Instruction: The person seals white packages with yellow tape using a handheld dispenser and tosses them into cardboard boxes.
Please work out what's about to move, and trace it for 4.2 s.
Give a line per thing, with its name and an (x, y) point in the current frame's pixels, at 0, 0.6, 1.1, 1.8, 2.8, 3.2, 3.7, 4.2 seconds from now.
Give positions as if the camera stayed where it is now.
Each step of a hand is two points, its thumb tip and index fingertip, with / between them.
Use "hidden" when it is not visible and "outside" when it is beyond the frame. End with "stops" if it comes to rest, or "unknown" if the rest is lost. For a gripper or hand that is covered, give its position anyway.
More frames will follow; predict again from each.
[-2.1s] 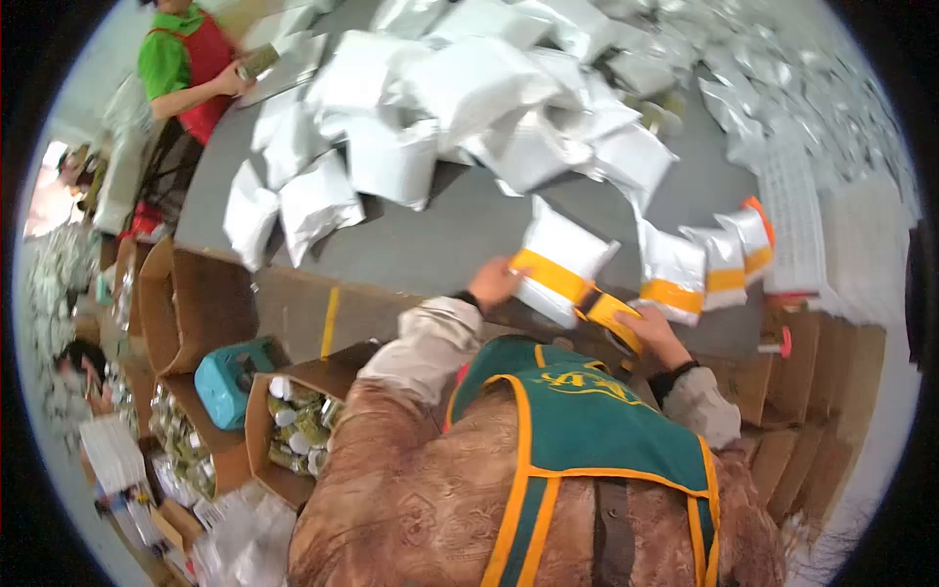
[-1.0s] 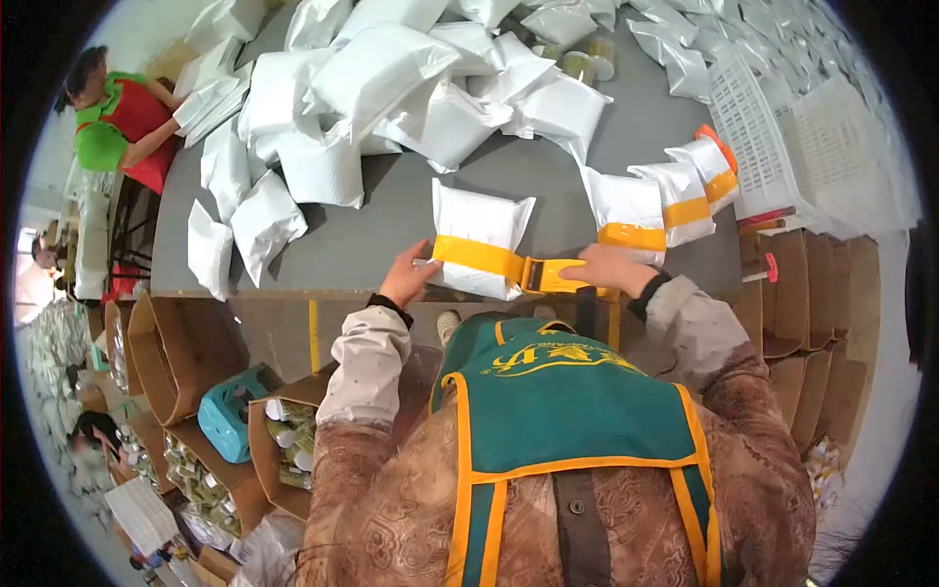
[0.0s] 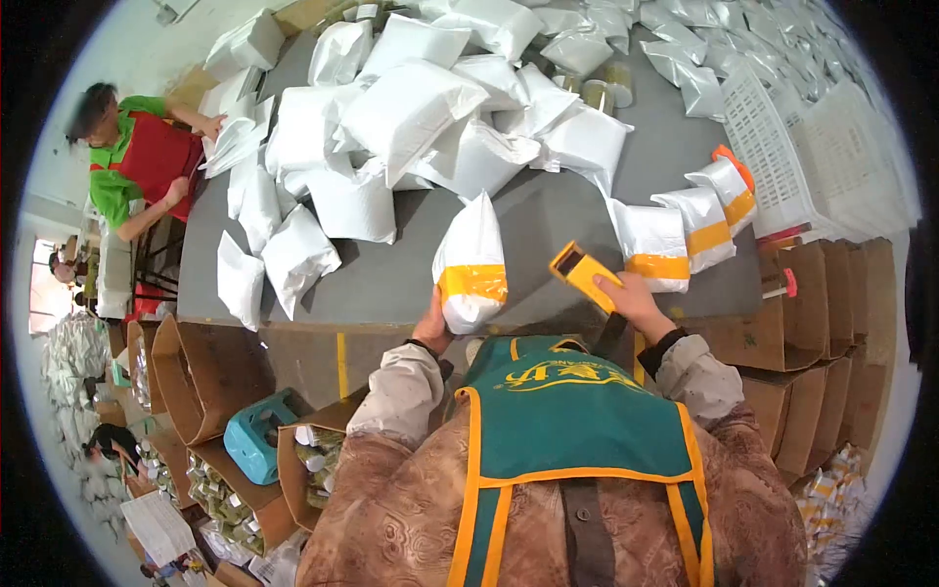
yellow tape dispenser: (587, 276) (581, 236) (581, 236) (581, 236) (581, 236) (581, 236) (581, 236) (637, 273)
white package with yellow tape: (471, 267) (537, 222) (900, 289) hidden hidden hidden hidden hidden
white package with yellow tape: (651, 245) (651, 245) (656, 246) (658, 269) hidden hidden hidden hidden
white package with yellow tape: (700, 227) (700, 227) (700, 227) (748, 291) hidden hidden hidden hidden
white package with yellow tape: (728, 194) (728, 194) (728, 194) (728, 194) (726, 200) (814, 307) hidden hidden
white package: (481, 158) (481, 158) (481, 158) (481, 158) (481, 158) (481, 158) (496, 156) (536, 253)
white package: (414, 110) (414, 110) (414, 110) (414, 110) (414, 110) (414, 110) (415, 112) (423, 199)
left hand: (435, 283)/(462, 280) (493, 255)/(507, 267) (653, 253)/(633, 223) (661, 266)/(648, 267) (601, 309)/(594, 306) (525, 276)/(521, 277) (475, 170)/(433, 133) (494, 288)/(492, 249)
right hand: (592, 282)/(607, 291) (576, 261)/(566, 254) (856, 307)/(848, 280) (763, 300)/(749, 302) (726, 230)/(722, 246) (837, 331)/(830, 326) (620, 248)/(624, 245) (646, 297)/(645, 293)

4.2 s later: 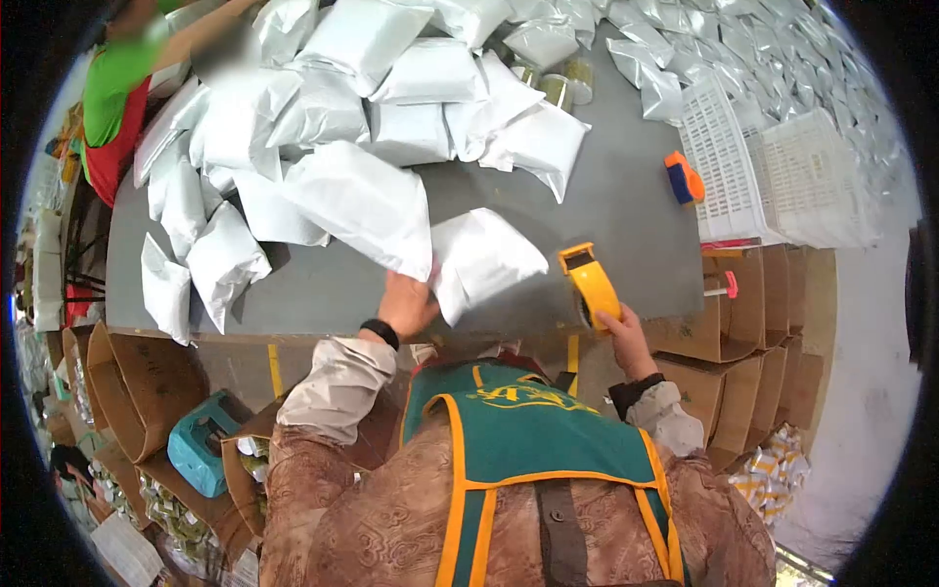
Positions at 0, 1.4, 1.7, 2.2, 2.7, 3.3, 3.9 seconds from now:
yellow tape dispenser: (590, 286) (592, 332) (639, 254) (619, 277) (535, 294) (600, 308) (621, 312)
white package: (484, 261) (543, 271) (543, 271) (552, 272) (526, 275) (538, 284) (531, 274)
white package: (364, 203) (442, 187) stops
left hand: (440, 300)/(440, 260) (530, 331)/(533, 329) (487, 300)/(488, 299) (520, 300)/(517, 293) (514, 316)/(486, 281) (501, 307)/(497, 294) (490, 308)/(497, 301)
right hand: (599, 312)/(597, 305) (616, 335)/(616, 317) (647, 259)/(650, 244) (627, 274)/(633, 273) (544, 288)/(553, 283) (604, 309)/(621, 303) (631, 313)/(640, 320)

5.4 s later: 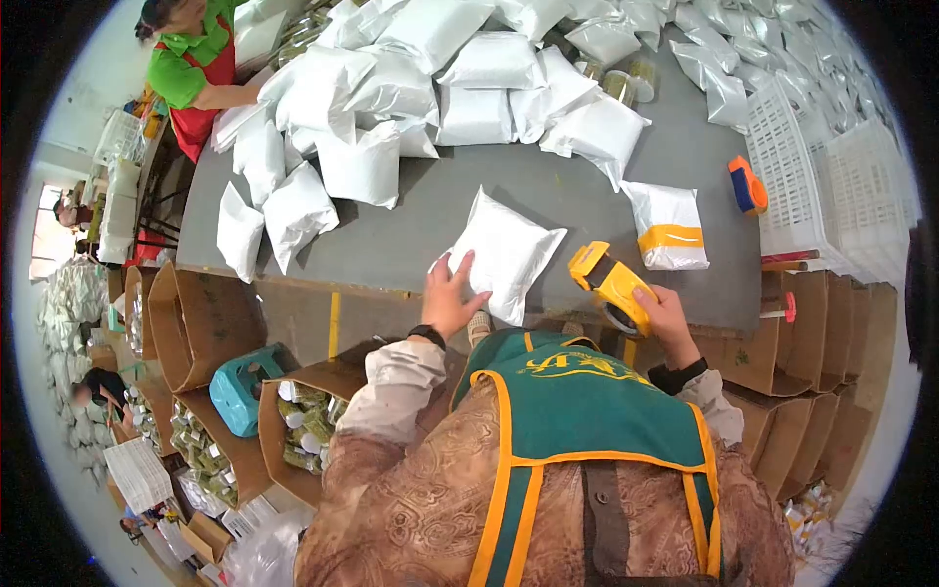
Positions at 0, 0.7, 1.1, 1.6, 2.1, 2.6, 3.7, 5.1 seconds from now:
yellow tape dispenser: (612, 286) (569, 296) (588, 291) (533, 260) (629, 289) (589, 292) (631, 270) (699, 350)
white package: (503, 254) (514, 237) (525, 249) (515, 244) (518, 255) (530, 255) (559, 256) (673, 245)
left hand: (488, 290)/(474, 249) (474, 259)/(480, 260) (481, 255)/(473, 252) (503, 293)/(472, 254) (491, 286)/(484, 265) (499, 286)/(499, 280) (518, 281)/(524, 283) (566, 175)/(554, 173)
right hand: (635, 291)/(631, 301) (592, 303)/(600, 297) (593, 291)/(618, 294) (544, 251)/(560, 263) (629, 285)/(647, 282) (593, 296)/(606, 287) (667, 266)/(645, 267) (725, 354)/(704, 349)

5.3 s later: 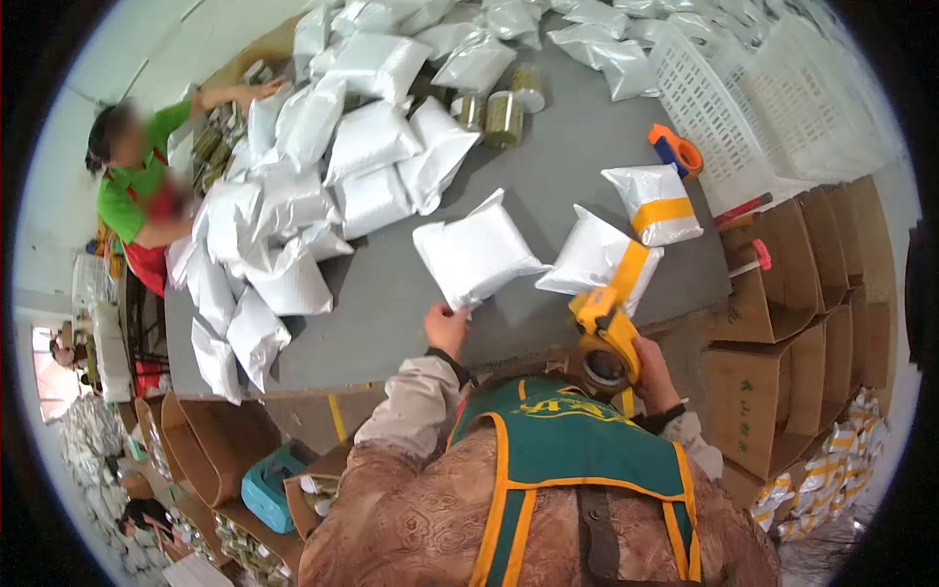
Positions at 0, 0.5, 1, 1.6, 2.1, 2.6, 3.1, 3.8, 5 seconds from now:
yellow tape dispenser: (606, 342) (523, 341) (558, 326) (463, 320) (519, 316) (495, 332) (510, 297) (506, 311) (506, 311)
white package: (656, 204) (656, 204) (656, 204) (656, 204) (656, 204) (656, 204) (656, 204) (656, 204) (728, 184)
white package: (603, 261) (603, 261) (603, 261) (603, 261) (603, 261) (603, 261) (603, 261) (656, 296) hidden
white package: (475, 254) (455, 294) (480, 293) (422, 307) (422, 325) (434, 321) (398, 293) (569, 261) hidden
left hand: (472, 306)/(465, 310) (461, 340)/(473, 343) (432, 306)/(430, 307) (431, 364)/(418, 332) (401, 353)/(391, 336) (400, 347)/(403, 334) (383, 345)/(387, 327) (506, 262)/(523, 259) (487, 315)/(489, 309)
right hand: (632, 339)/(615, 345) (535, 347)/(545, 348) (559, 331)/(584, 325) (459, 318)/(469, 329) (499, 329)/(522, 317) (497, 347)/(518, 334) (508, 323)/(529, 317) (674, 335)/(669, 344) (808, 205)/(796, 199)

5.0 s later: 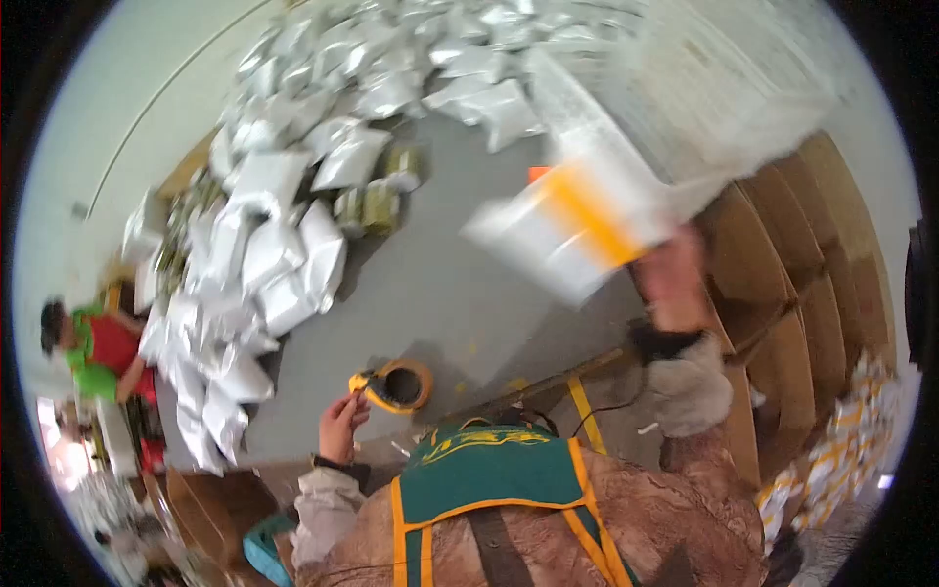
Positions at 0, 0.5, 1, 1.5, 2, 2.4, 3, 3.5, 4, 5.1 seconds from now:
yellow tape dispenser: (395, 386) (394, 387) (431, 371) (483, 380) (454, 418) (520, 420) (469, 400) (390, 381) (475, 390) (428, 358)
white package: (572, 227) (775, 320) hidden hidden hidden hidden hidden hidden hidden hidden
white package: (323, 252) (323, 252) (326, 254) (380, 344) (421, 367) (421, 367) (386, 387) (382, 383) (399, 375) (382, 382)
left hand: (352, 401)/(358, 395) (301, 394)/(307, 393) (318, 311)/(327, 311) (379, 394)/(382, 397) (384, 404)/(397, 403) (357, 368)/(361, 367) (362, 412)/(399, 416) (370, 407)/(359, 381) (379, 407)/(379, 391) (364, 419)/(376, 413)
right hand: (673, 223)/(657, 221) (400, 407)/(402, 383) (406, 404)/(418, 398) (470, 407)/(471, 400) (444, 444)/(452, 435) (508, 445)/(522, 438) (449, 427)/(462, 424) (348, 403)/(383, 387) (453, 409)/(483, 394) (431, 367)/(421, 372)

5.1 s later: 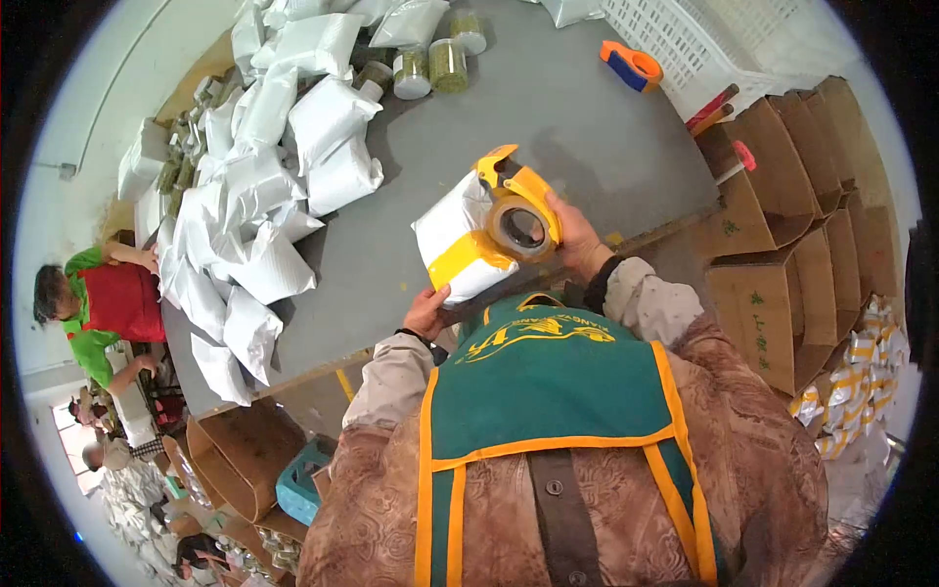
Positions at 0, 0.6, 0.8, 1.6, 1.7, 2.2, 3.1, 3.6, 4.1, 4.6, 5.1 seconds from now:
yellow tape dispenser: (518, 210) (641, 176) (617, 213) (514, 231) (491, 261) (474, 313) (430, 297) (486, 253) (430, 279) (470, 272) (456, 250)
white package: (462, 242) (532, 143) stops
white package: (343, 176) (343, 176) (339, 176) (404, 284) (386, 290) (386, 290) (371, 296) (345, 318) (351, 290) (362, 259) (353, 285)
left hand: (446, 286)/(455, 281) (406, 202)/(404, 202) (367, 183)/(377, 192) (394, 331)/(394, 316) (395, 338)/(390, 324) (405, 323)/(412, 321) (425, 346)/(365, 328) (344, 339)/(346, 330) (379, 330)/(338, 308) (401, 300)/(380, 262) (363, 310)/(349, 296)
right hand: (552, 196)/(534, 208) (679, 174)/(652, 177) (659, 204)/(634, 209) (546, 230)/(540, 240) (517, 259)/(517, 262) (504, 313)/(514, 296) (435, 295)/(455, 292) (471, 251)/(501, 244) (430, 272)/(453, 271) (466, 277)/(495, 257) (457, 255)/(485, 236)

